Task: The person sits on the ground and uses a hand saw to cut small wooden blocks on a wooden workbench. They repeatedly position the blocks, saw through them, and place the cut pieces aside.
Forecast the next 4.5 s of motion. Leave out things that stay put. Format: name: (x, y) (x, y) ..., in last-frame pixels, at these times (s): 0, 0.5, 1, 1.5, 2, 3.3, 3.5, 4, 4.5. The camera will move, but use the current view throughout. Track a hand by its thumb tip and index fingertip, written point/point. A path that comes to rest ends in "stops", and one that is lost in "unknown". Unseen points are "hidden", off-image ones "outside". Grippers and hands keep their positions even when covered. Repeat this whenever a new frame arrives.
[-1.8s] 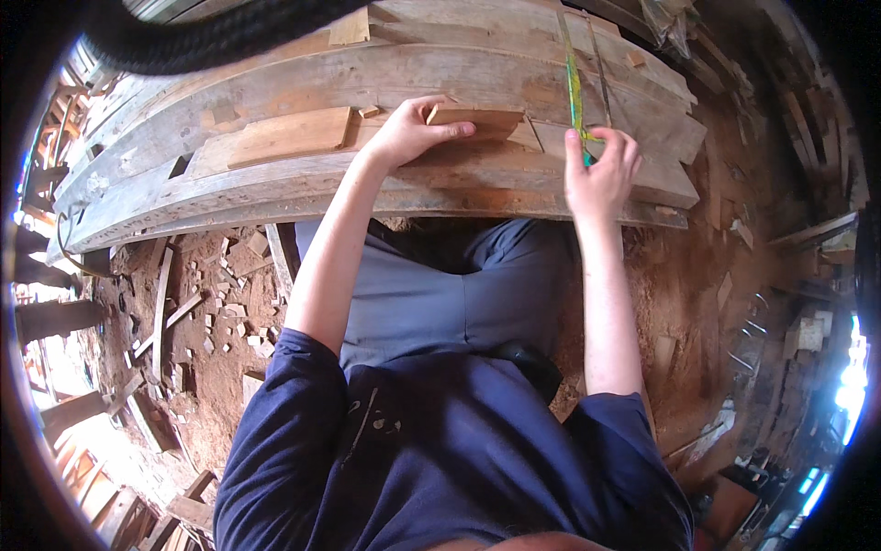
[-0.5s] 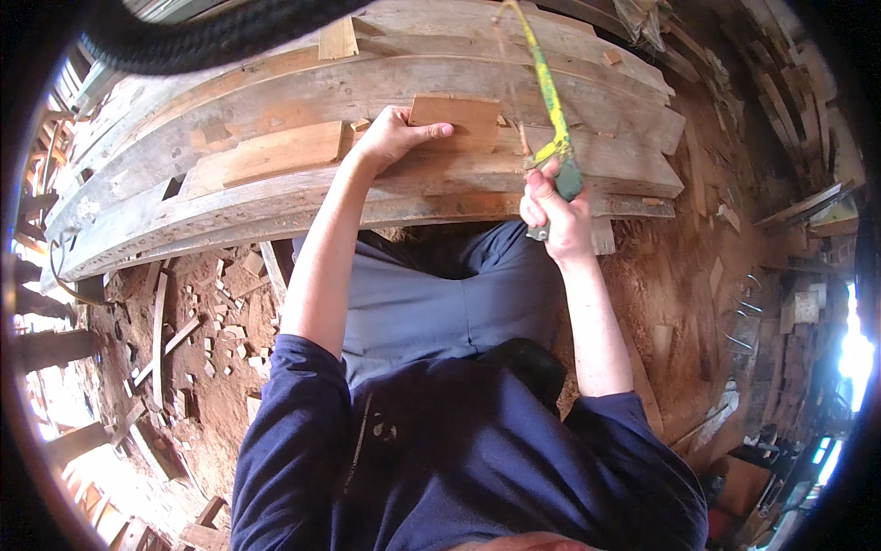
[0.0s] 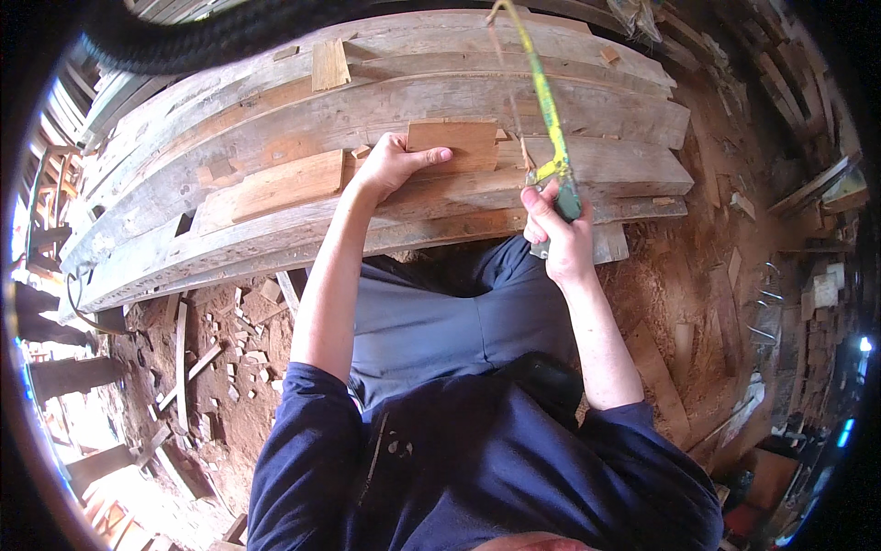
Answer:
yellow-green hacksaw: (548, 113) (529, 115) (532, 114) (540, 120) (508, 122) (516, 124) (515, 123) (521, 133) (523, 145)
left hand: (452, 157)/(435, 157) (449, 155)/(440, 148) (447, 156)/(436, 147) (445, 154)/(430, 152) (424, 122)/(415, 108) outside outside (458, 105)/(434, 116) (446, 95)/(427, 116)
right hand: (528, 190)/(546, 212) (508, 192)/(528, 212) (505, 190)/(528, 208) (508, 182)/(531, 199) (481, 199)/(498, 211) (484, 200)/(503, 218) (484, 200)/(503, 218) (486, 198)/(504, 215) (487, 204)/(505, 222)

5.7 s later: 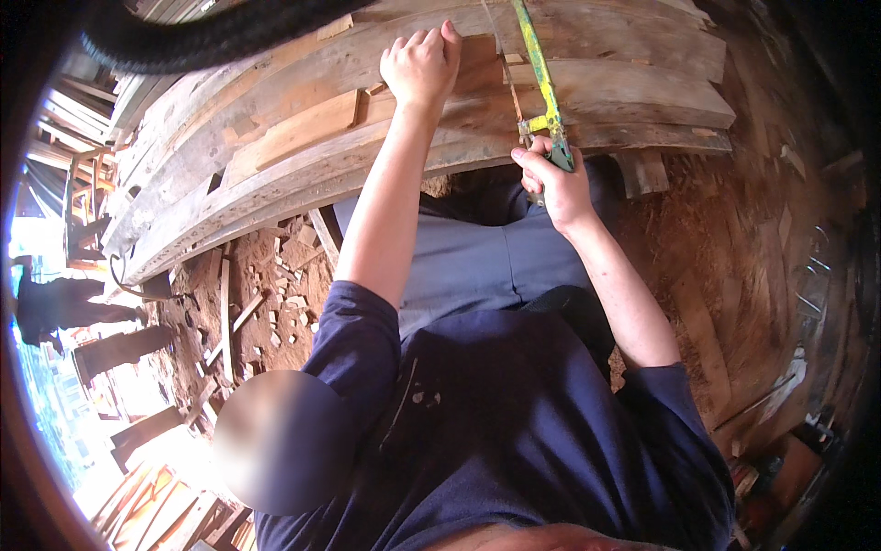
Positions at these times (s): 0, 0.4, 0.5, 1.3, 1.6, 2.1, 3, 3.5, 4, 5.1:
yellow-green hacksaw: (541, 72) (541, 79) (549, 78) (531, 60) (544, 84) (534, 45) (539, 42) (543, 100) (559, 48) (533, 47)
right hand: (516, 151)/(539, 170) (521, 160)/(543, 178) (521, 150)/(541, 165) (504, 125)/(526, 137) (528, 165)/(545, 177) (505, 101)/(526, 110) (510, 102)/(531, 108) (526, 182)/(543, 200) (522, 109)/(541, 118) (503, 89)/(520, 100)

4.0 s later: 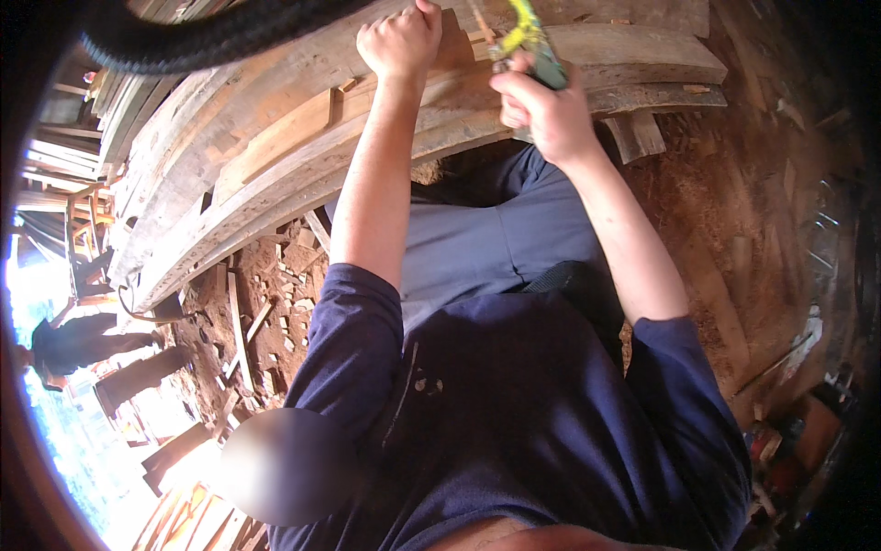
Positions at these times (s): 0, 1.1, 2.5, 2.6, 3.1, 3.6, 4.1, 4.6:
yellow-green hacksaw: (524, 17) (497, 20) (504, 77) (520, 86) (504, 18) (526, 104) (514, 23) (528, 80)
right hand: (495, 85)/(515, 92) (473, 67)/(492, 76) (497, 156)/(517, 168) (511, 171)/(532, 184) (469, 70)/(485, 76) (527, 200)/(545, 211) (485, 89)/(503, 99) (518, 164)/(544, 176)

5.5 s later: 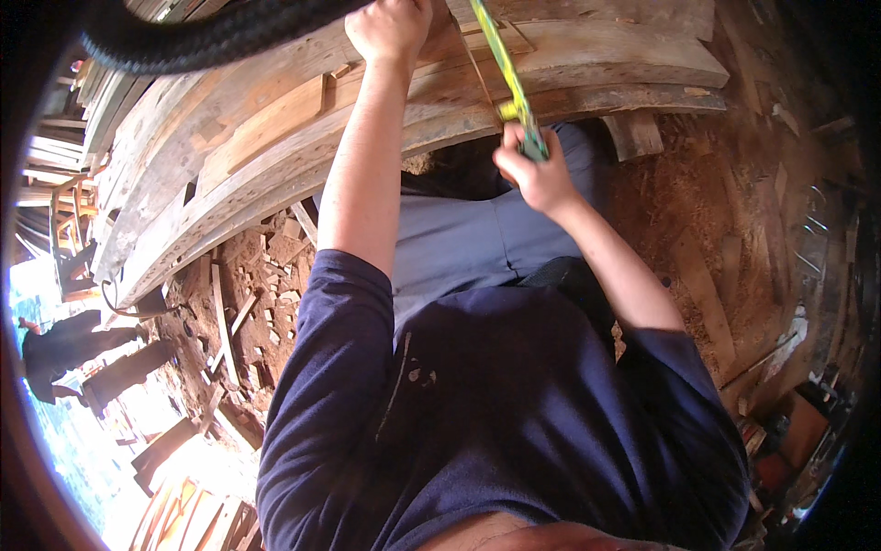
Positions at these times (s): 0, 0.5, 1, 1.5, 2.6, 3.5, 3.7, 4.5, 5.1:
yellow-green hacksaw: (504, 66) (560, 25) (497, 46) (564, 25) (522, 10) (529, 49) (538, 9) (514, 34) outside
right hand: (497, 147)/(518, 159) (521, 106)/(540, 117) (482, 124)/(500, 136) (538, 103)/(563, 122) (481, 61)/(494, 70) (526, 137)/(542, 144) (503, 77)/(523, 90) (526, 148)/(549, 157) (468, 84)/(487, 93)

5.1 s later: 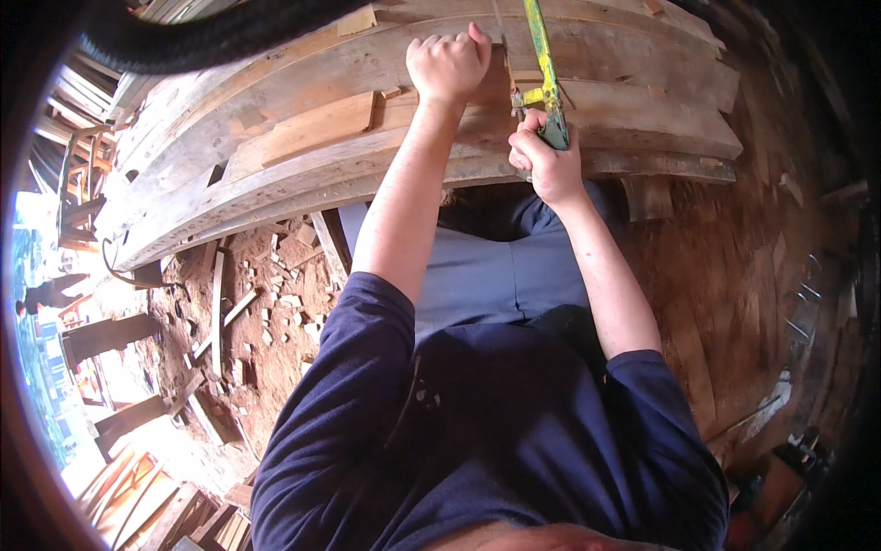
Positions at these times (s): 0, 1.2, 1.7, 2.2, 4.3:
yellow-green hacksaw: (542, 55) (534, 63) (548, 58) (543, 62) (505, 22)
short brown wooden block: (486, 69) (490, 72) (487, 70) (486, 72) (471, 85)
longer light-brown wooden board: (318, 127) (318, 127) (318, 127) (318, 127) (365, 133)
left hand: (470, 27)/(463, 57) (471, 28)/(462, 57) (470, 27)/(462, 55) (467, 26)/(458, 54) (368, 168)/(327, 142)
right hand: (512, 134)/(528, 145) (509, 137)/(525, 147) (523, 127)/(543, 141) (519, 138)/(540, 150) (536, 87)/(571, 82)

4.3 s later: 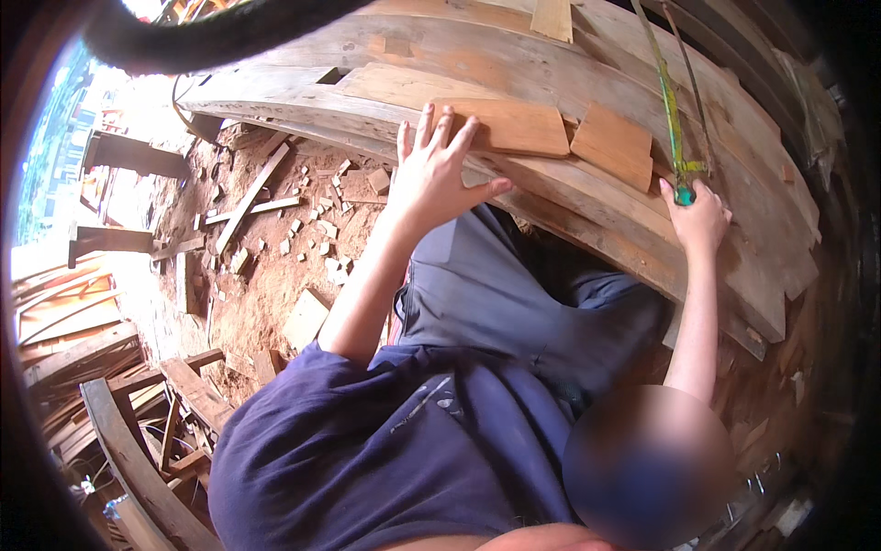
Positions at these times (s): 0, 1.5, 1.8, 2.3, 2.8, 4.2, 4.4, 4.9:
yellow-green hacksaw: (672, 110) (672, 99) (670, 98) (670, 98) (672, 119) (672, 152) stops

